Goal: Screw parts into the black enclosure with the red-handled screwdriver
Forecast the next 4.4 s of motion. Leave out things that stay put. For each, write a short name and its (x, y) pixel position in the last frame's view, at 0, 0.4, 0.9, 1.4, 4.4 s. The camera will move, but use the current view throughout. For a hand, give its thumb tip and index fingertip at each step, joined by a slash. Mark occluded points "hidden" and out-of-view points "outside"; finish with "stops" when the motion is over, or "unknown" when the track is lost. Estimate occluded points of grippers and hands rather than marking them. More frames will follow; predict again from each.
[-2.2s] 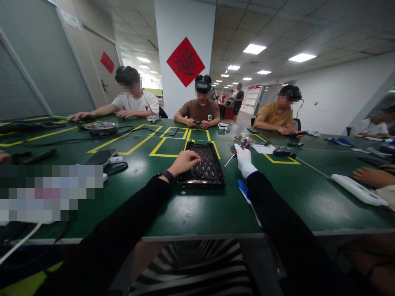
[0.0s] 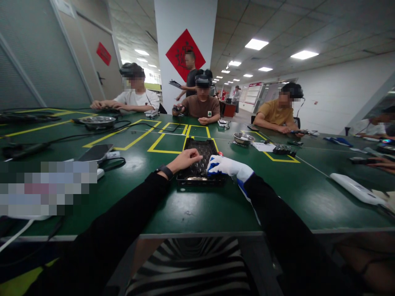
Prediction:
left hand: (203, 157)/(198, 160) (202, 157)/(198, 159) (202, 157)/(198, 159) (203, 157)/(199, 159) (198, 145)/(199, 154)
right hand: (210, 171)/(209, 172) (209, 174)/(209, 177) (209, 175)/(209, 176) (208, 175)/(208, 176) (226, 147)/(225, 147)

